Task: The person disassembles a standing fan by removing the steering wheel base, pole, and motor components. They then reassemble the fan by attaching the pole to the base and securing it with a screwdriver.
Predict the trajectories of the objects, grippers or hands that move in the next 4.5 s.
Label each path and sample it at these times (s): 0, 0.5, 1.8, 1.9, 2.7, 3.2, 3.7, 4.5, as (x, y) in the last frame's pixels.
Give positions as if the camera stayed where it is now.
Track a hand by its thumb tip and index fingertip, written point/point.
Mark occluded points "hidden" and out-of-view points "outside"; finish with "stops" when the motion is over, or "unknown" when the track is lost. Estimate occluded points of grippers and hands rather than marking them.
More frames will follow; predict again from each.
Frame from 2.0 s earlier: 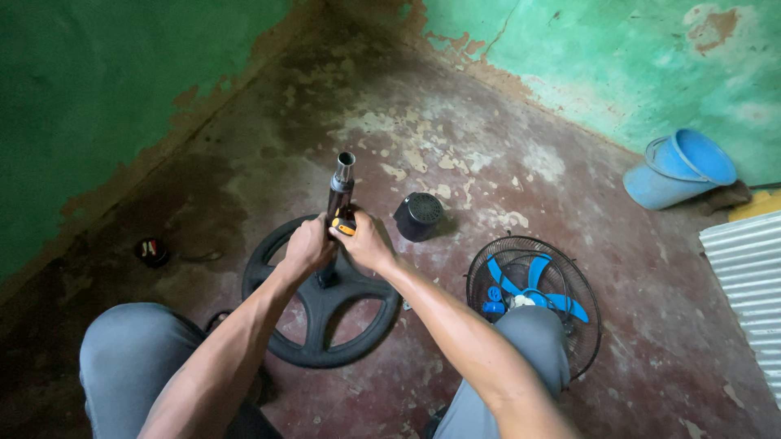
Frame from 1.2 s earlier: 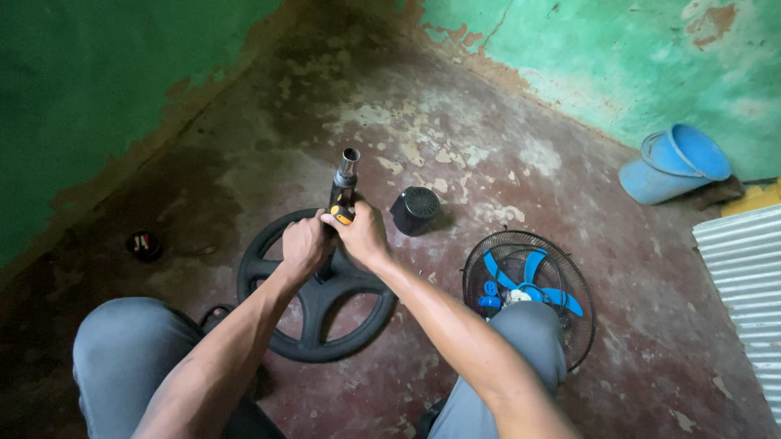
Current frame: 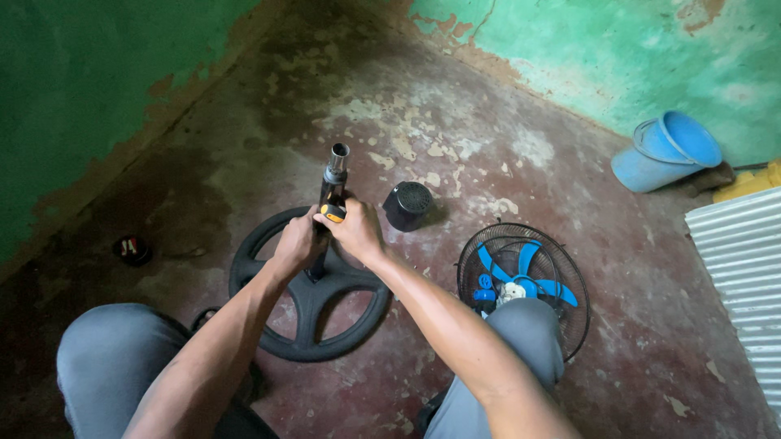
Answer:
yellow and black screwdriver: (331, 215) (330, 215) (431, 253) (427, 268) (417, 291) (416, 287) (441, 279) (438, 264)
left hand: (326, 232)/(322, 212) (325, 232)/(322, 212) (396, 260)/(395, 265) (395, 263)/(394, 266) (417, 278)/(417, 278) (416, 271)/(414, 275) (410, 289)/(414, 284) (408, 270)/(407, 262)
right hand: (316, 216)/(331, 203) (317, 215)/(333, 202) (441, 242)/(441, 243) (437, 268)/(433, 261) (411, 289)/(403, 284) (409, 287)/(413, 290) (435, 279)/(436, 275) (429, 260)/(435, 265)

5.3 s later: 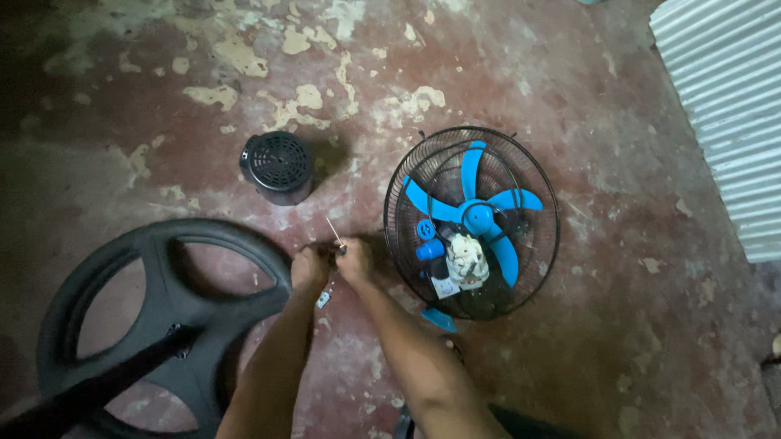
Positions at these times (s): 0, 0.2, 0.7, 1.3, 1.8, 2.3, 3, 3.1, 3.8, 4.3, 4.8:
yellow and black screwdriver: (340, 246) (336, 245) (335, 247) (260, 298) (230, 304) (209, 299) (111, 391) outside hidden outside outside
fan stand with wheel-shaped base and black pole: (177, 343) (177, 343) (177, 343) (177, 343) (192, 343) (187, 338) (131, 437) outside outside outside outside
left hand: (328, 251)/(324, 250) (322, 249)/(327, 249) (320, 256)/(316, 256) (225, 315)/(230, 306) (178, 356)/(185, 355) (211, 332)/(204, 338) (153, 377)/(151, 368) outside/(123, 416) outside outside outside
right hand: (339, 247)/(334, 235) (331, 251)/(328, 244) (319, 250)/(316, 247) (236, 300)/(234, 294) (209, 312)/(203, 309) (201, 314)/(183, 304) outside/(88, 424) outside unknown

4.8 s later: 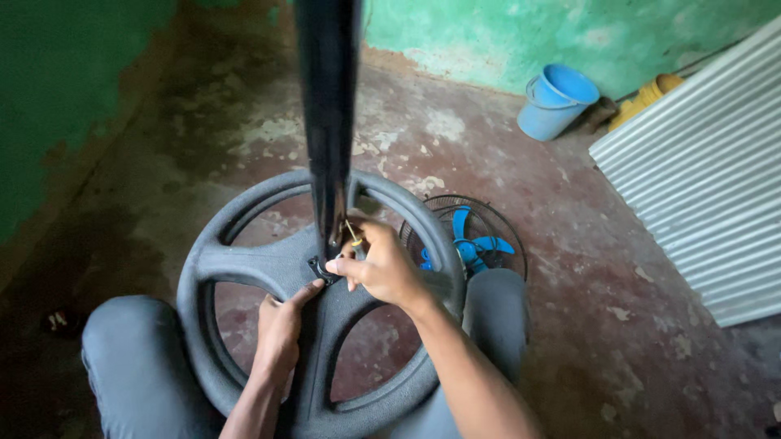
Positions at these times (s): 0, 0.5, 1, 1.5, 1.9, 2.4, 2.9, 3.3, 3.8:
yellow and black screwdriver: (358, 246) (363, 257) (373, 245) (368, 247) (379, 246) (377, 281) (372, 281) (370, 287) (344, 305)
left hand: (316, 285)/(313, 280) (317, 293)/(301, 288) (310, 309)/(301, 297) (321, 255)/(309, 237) (328, 257)/(305, 233) (322, 265)/(310, 224) (322, 273)/(327, 236) (327, 288)/(329, 235) (326, 288)/(327, 236)
right hand: (330, 264)/(328, 236) (336, 277)/(335, 256) (344, 265)/(341, 240) (342, 266)/(341, 245) (354, 259)/(364, 246) (353, 287)/(351, 282) (348, 288)/(346, 282) (339, 281)/(345, 277) (338, 293)/(328, 285)

